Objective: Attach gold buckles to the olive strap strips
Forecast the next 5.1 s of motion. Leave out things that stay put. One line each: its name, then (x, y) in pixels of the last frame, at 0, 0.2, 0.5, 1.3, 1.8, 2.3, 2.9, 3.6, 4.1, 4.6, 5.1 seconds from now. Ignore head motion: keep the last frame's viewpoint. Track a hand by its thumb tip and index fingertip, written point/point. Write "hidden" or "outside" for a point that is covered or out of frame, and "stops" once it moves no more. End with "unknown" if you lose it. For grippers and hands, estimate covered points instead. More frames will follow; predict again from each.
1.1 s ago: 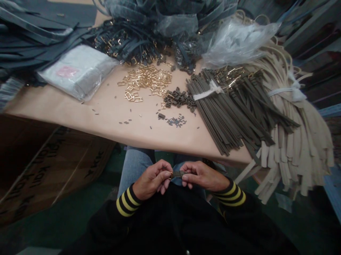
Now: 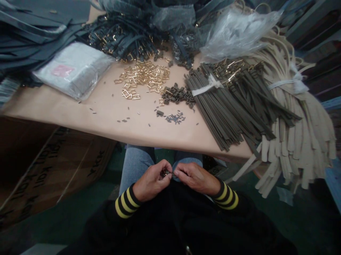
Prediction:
olive strap with gold buckle: (172, 174) (174, 173) (175, 173) (176, 177) (174, 173) (175, 174) (261, 76) hidden hidden hidden hidden
olive strap strip: hidden hidden hidden hidden hidden hidden hidden (225, 89) (199, 132) (172, 159) (173, 156)
left hand: (171, 175)/(172, 175) (171, 173)/(171, 173) (172, 170)/(171, 172) (173, 174)/(176, 176) (175, 178)/(180, 174) (173, 178)/(176, 178) (159, 118)/(159, 114) (159, 121)/(160, 117) (165, 126)/(166, 124) (169, 148)/(167, 161) (170, 158)/(172, 159)
right hand: (175, 173)/(178, 180) (178, 175)/(178, 178) (181, 175)/(185, 184) (177, 178)/(183, 183) (180, 176)/(182, 182) (180, 176)/(177, 181) (263, 66)/(258, 70) (224, 90)/(224, 91) (215, 136)/(217, 142) (174, 163)/(174, 162) (174, 160)/(174, 158)

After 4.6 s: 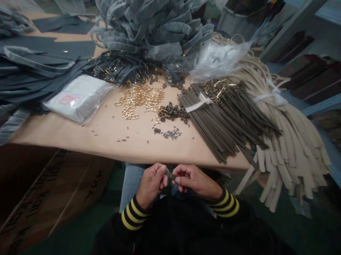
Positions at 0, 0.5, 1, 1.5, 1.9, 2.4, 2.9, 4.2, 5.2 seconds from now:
olive strap strip: (172, 176) (172, 173) (170, 175) (170, 171) (164, 179) (165, 178) (168, 178) (177, 150) (180, 173)
small olive keeper loop: hidden hidden hidden hidden hidden hidden hidden (160, 113) (173, 177)
left hand: (168, 166)/(167, 178) (170, 176)/(172, 177) (171, 181)/(171, 185) (164, 185)/(165, 184) (159, 171)/(160, 177) (160, 169)/(163, 174) (158, 173)/(159, 172) (162, 119)/(165, 121) (176, 175)/(172, 180)
right hand: (173, 181)/(174, 179) (174, 178)/(174, 175) (173, 181)/(172, 180) (172, 176)/(171, 176) (166, 182)/(168, 182) (168, 181)/(168, 182) (173, 181)/(168, 180) (179, 149)/(180, 158) (177, 178)/(173, 178)

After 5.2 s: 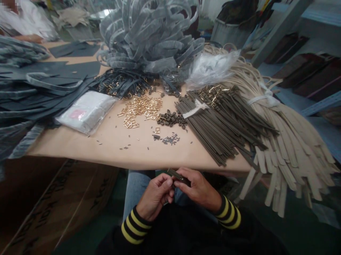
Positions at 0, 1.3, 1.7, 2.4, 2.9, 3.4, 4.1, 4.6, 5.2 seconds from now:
olive strap strip: (179, 177) (177, 183) (176, 183) (176, 184) (174, 181) (170, 168) (177, 150) (188, 152) (184, 175)
gold buckle: (157, 130) (157, 130) (157, 130) (157, 130) (157, 130) (157, 130) (158, 129) (168, 144) (178, 181)
small olive keeper loop: (172, 181) (171, 179) (172, 179) (173, 180) (172, 180) (173, 169) (178, 152) (191, 155) (187, 179)
left hand: (174, 179)/(172, 184) (171, 180)/(165, 177) (172, 181)/(168, 178) (173, 184)/(168, 179) (175, 181)/(174, 184) (160, 160)/(163, 165) (157, 130)/(159, 128) (171, 140)/(167, 140) (179, 179)/(178, 182)
right hand: (176, 182)/(172, 183) (180, 184)/(181, 198) (179, 184)/(181, 198) (177, 184)/(178, 197) (170, 183)/(171, 184) (173, 170)/(174, 177) (177, 153)/(177, 158) (180, 159)/(181, 160) (178, 181)/(182, 186)

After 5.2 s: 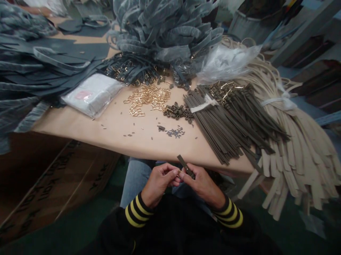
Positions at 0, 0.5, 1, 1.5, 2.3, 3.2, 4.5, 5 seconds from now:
olive strap strip: (186, 167) (185, 169) (191, 166) (186, 166) (183, 187) (180, 179) (178, 180) (177, 177)
gold buckle: (180, 173) (180, 174) (182, 171) (178, 173) (177, 182) (177, 178) (176, 179) (180, 179)
left hand: (181, 170)/(179, 173) (181, 173)/(180, 174) (184, 173)/(183, 173) (178, 172)/(176, 170) (179, 179)/(179, 177) (178, 176)/(176, 179) (177, 176)/(172, 174) (177, 181)/(181, 176)
right hand: (179, 173)/(183, 178) (179, 175)/(181, 178) (179, 173)/(181, 173) (182, 170)/(179, 171) (185, 187)/(183, 194) (179, 179)/(181, 181) (179, 181)/(179, 182) (178, 179)/(179, 177)

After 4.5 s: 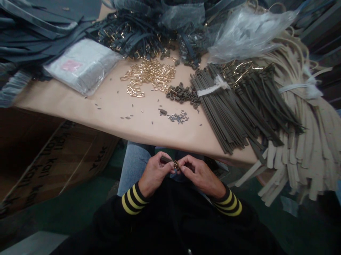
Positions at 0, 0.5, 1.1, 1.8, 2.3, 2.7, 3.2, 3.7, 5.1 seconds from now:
olive strap strip: (178, 166) (176, 164) (178, 174) (180, 170) (183, 174) (184, 173) (183, 174) (184, 174) (181, 155)
gold buckle: (176, 166) (180, 166) (180, 174) (176, 170) (178, 174) (178, 174) (175, 172) (176, 172) (165, 157)
left hand: (177, 163)/(172, 161) (177, 168)/(181, 163) (178, 175)/(176, 176) (179, 171)/(173, 171) (180, 169)/(177, 169) (180, 174)/(175, 170) (177, 168)/(170, 172) (181, 175)/(169, 173) (170, 155)/(166, 162)
right hand: (179, 168)/(179, 169) (178, 166)/(179, 163) (178, 175)/(178, 172) (179, 171)/(179, 171) (181, 176)/(183, 176) (181, 176)/(182, 177) (184, 177)/(186, 177) (183, 177)/(185, 178) (192, 107)/(191, 109)

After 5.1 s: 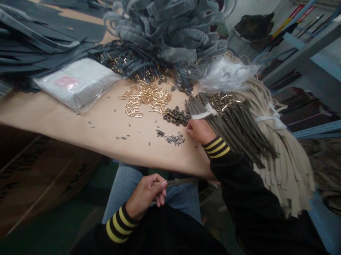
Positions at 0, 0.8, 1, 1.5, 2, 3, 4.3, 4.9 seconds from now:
olive strap strip: (181, 181) (183, 190) (183, 191) (181, 191) (182, 192) (183, 194) (174, 199) (177, 201)
gold buckle: (164, 184) (171, 191) (170, 191) (169, 192) (171, 194) (173, 194) (171, 200) (170, 203)
small olive keeper loop: (188, 126) (180, 190) (179, 190) (179, 191) (179, 192) (180, 195) (178, 198) (177, 201)
left hand: (170, 182)/(164, 189) (179, 192)/(174, 195) (180, 194)/(175, 197) (176, 191)/(173, 196) (177, 195)/(176, 200) (177, 196)/(178, 201) (180, 203)/(183, 196) (177, 207)/(175, 205)
right hand: (189, 131)/(188, 132) (180, 191)/(184, 193) (179, 193)/(186, 195) (182, 194)/(183, 200) (182, 195)/(188, 200) (182, 197)/(177, 192) (181, 198)/(181, 189) (181, 202)/(171, 200)

